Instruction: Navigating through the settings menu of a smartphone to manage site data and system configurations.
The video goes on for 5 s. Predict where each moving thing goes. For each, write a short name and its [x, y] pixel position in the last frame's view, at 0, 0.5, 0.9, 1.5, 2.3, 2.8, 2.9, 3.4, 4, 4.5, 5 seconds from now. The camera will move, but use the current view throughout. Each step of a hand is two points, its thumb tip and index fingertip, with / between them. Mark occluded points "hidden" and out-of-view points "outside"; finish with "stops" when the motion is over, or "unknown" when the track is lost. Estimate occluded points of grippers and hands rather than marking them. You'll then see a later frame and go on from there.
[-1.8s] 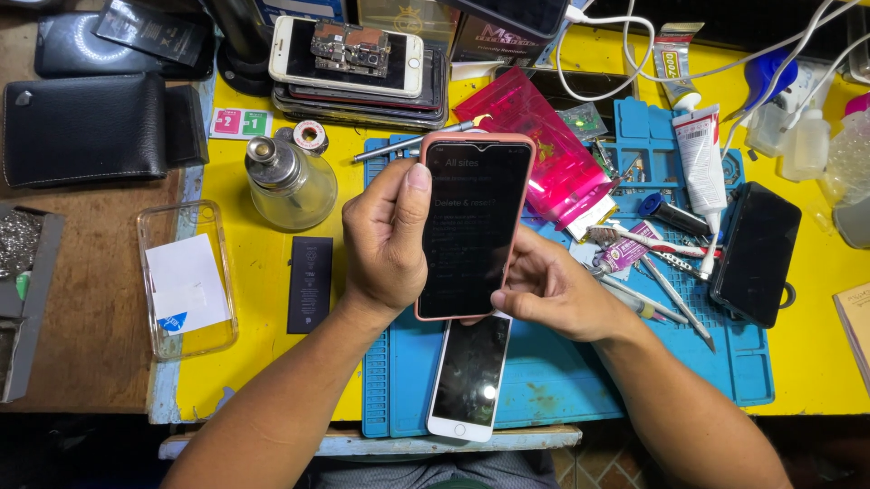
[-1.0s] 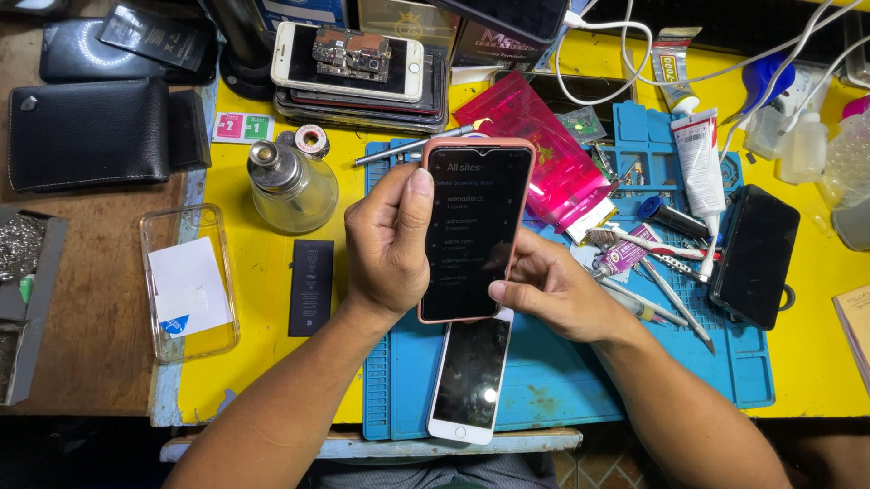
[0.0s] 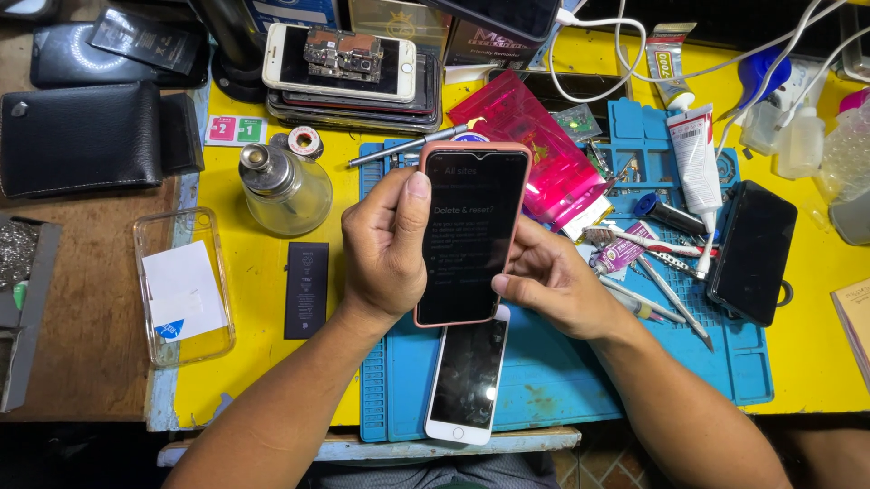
left hand: [413, 181]/[447, 196] [414, 183]/[448, 197] [421, 186]/[451, 200] [420, 186]/[452, 194] [418, 189]/[452, 196] [429, 192]/[460, 198] [429, 192]/[460, 197] [419, 189]/[452, 194] [422, 194]/[455, 198] [428, 197]/[461, 201] [429, 199]/[463, 202]
right hand: [490, 281]/[473, 226] [493, 265]/[471, 230] [497, 261]/[477, 241] [479, 289]/[470, 241] [495, 256]/[471, 235] [510, 248]/[481, 221] [504, 257]/[480, 223] [481, 293]/[475, 230] [497, 264]/[480, 219] [506, 248]/[485, 228] [503, 253]/[485, 233]

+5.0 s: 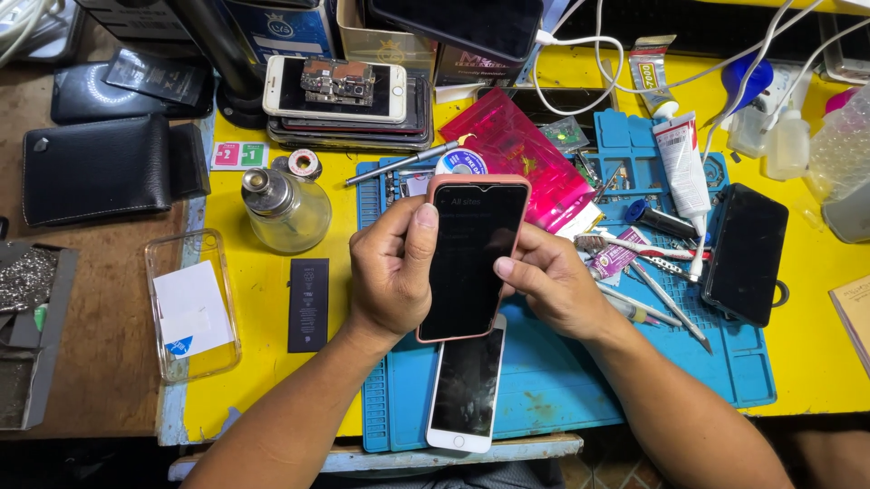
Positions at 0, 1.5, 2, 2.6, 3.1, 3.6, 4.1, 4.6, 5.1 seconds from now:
left hand: [421, 213]/[453, 215] [420, 212]/[451, 216] [411, 203]/[443, 215] [410, 205]/[444, 219] [401, 203]/[436, 211] [426, 211]/[438, 206] [401, 211]/[437, 209] [399, 203]/[434, 210] [397, 200]/[432, 215]
right hand: [496, 262]/[479, 244] [508, 246]/[479, 222] [476, 300]/[471, 214] [481, 294]/[471, 216] [471, 322]/[450, 233] [473, 323]/[454, 246] [473, 317]/[454, 259] [479, 320]/[452, 230] [474, 323]/[450, 230]

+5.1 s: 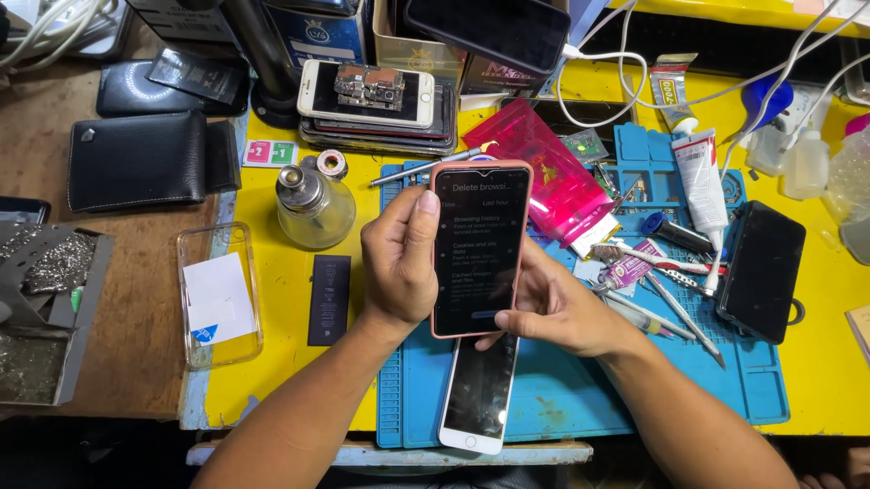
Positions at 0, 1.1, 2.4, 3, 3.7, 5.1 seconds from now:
smartphone in pink case: [480, 249] [479, 249] [472, 244] [474, 244] [476, 245] [500, 223]
left hand: [423, 202]/[455, 218] [423, 199]/[456, 225] [412, 196]/[441, 220] [414, 197]/[447, 209] [416, 200]/[449, 215] [440, 208]/[467, 242]
right hand: [491, 325]/[472, 233] [503, 324]/[480, 230] [486, 331]/[473, 227] [478, 337]/[475, 224] [487, 331]/[475, 219] [493, 317]/[494, 210]

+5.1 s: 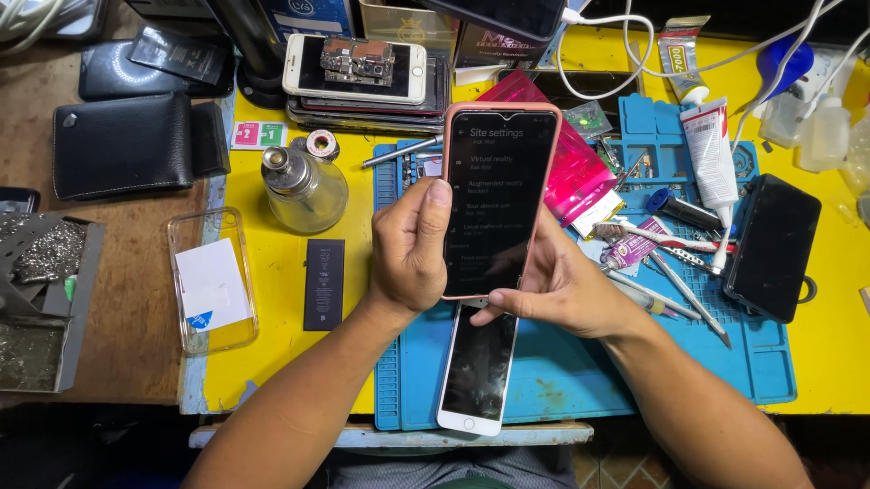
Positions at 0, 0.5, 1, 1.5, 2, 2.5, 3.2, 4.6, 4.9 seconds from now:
right hand: [488, 301]/[488, 190] [487, 300]/[485, 191] [484, 303]/[487, 193] [479, 303]/[487, 194] [499, 271]/[490, 205] [503, 262]/[487, 214] [487, 305]/[483, 207] [484, 306]/[482, 213] [479, 309]/[480, 213]

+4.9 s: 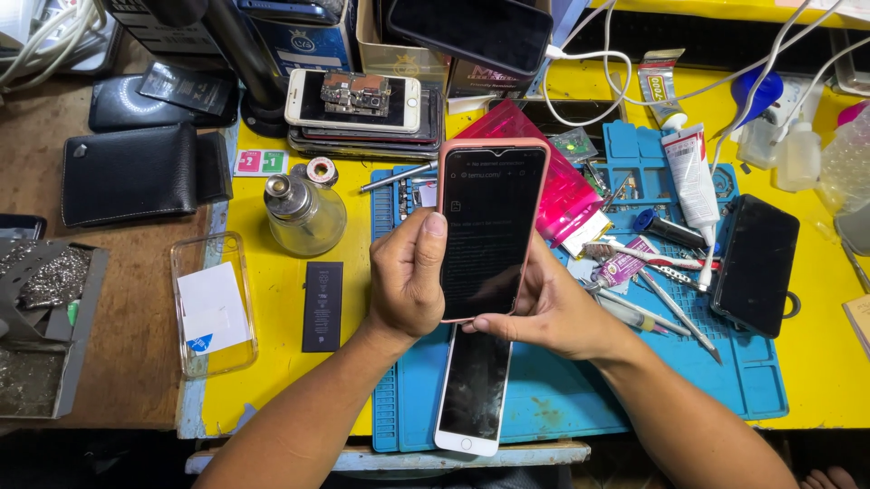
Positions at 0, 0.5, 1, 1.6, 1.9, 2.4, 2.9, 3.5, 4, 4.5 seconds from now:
left hand: [425, 222]/[457, 250] [427, 220]/[453, 256] [427, 224]/[452, 261] [425, 220]/[452, 257] [425, 222]/[455, 254] [434, 219]/[461, 255] [442, 226]/[471, 252] [433, 224]/[461, 255] [435, 225]/[466, 253] [443, 228]/[475, 245]
right hand: [474, 328]/[473, 234] [475, 313]/[478, 214] [506, 263]/[482, 232] [472, 314]/[478, 207] [476, 313]/[485, 211] [492, 295]/[483, 241] [517, 253]/[488, 242] [500, 277]/[484, 241] [496, 275]/[487, 235] [511, 259]/[501, 213]

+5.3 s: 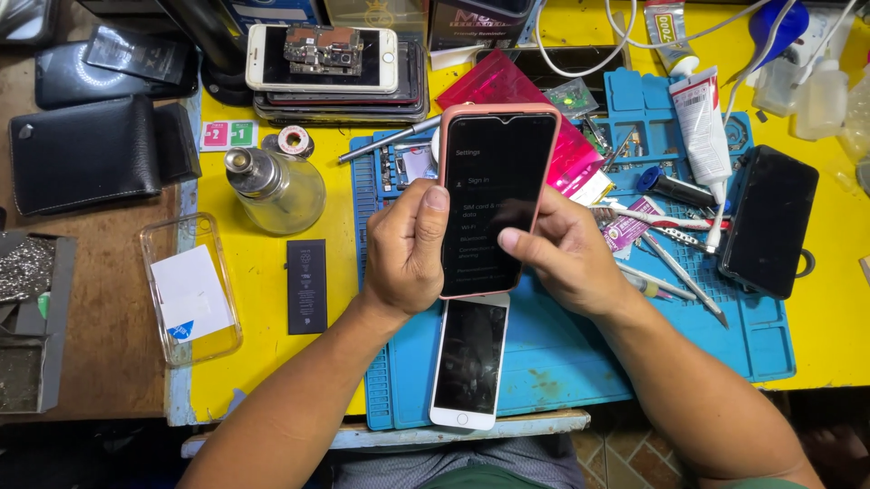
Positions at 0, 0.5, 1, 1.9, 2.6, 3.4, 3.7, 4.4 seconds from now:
right hand: [498, 235]/[488, 199] [498, 234]/[485, 195] [509, 220]/[490, 200] [504, 213]/[484, 193] [498, 225]/[484, 190] [506, 217]/[487, 186] [485, 261]/[481, 196] [484, 256]/[481, 198]

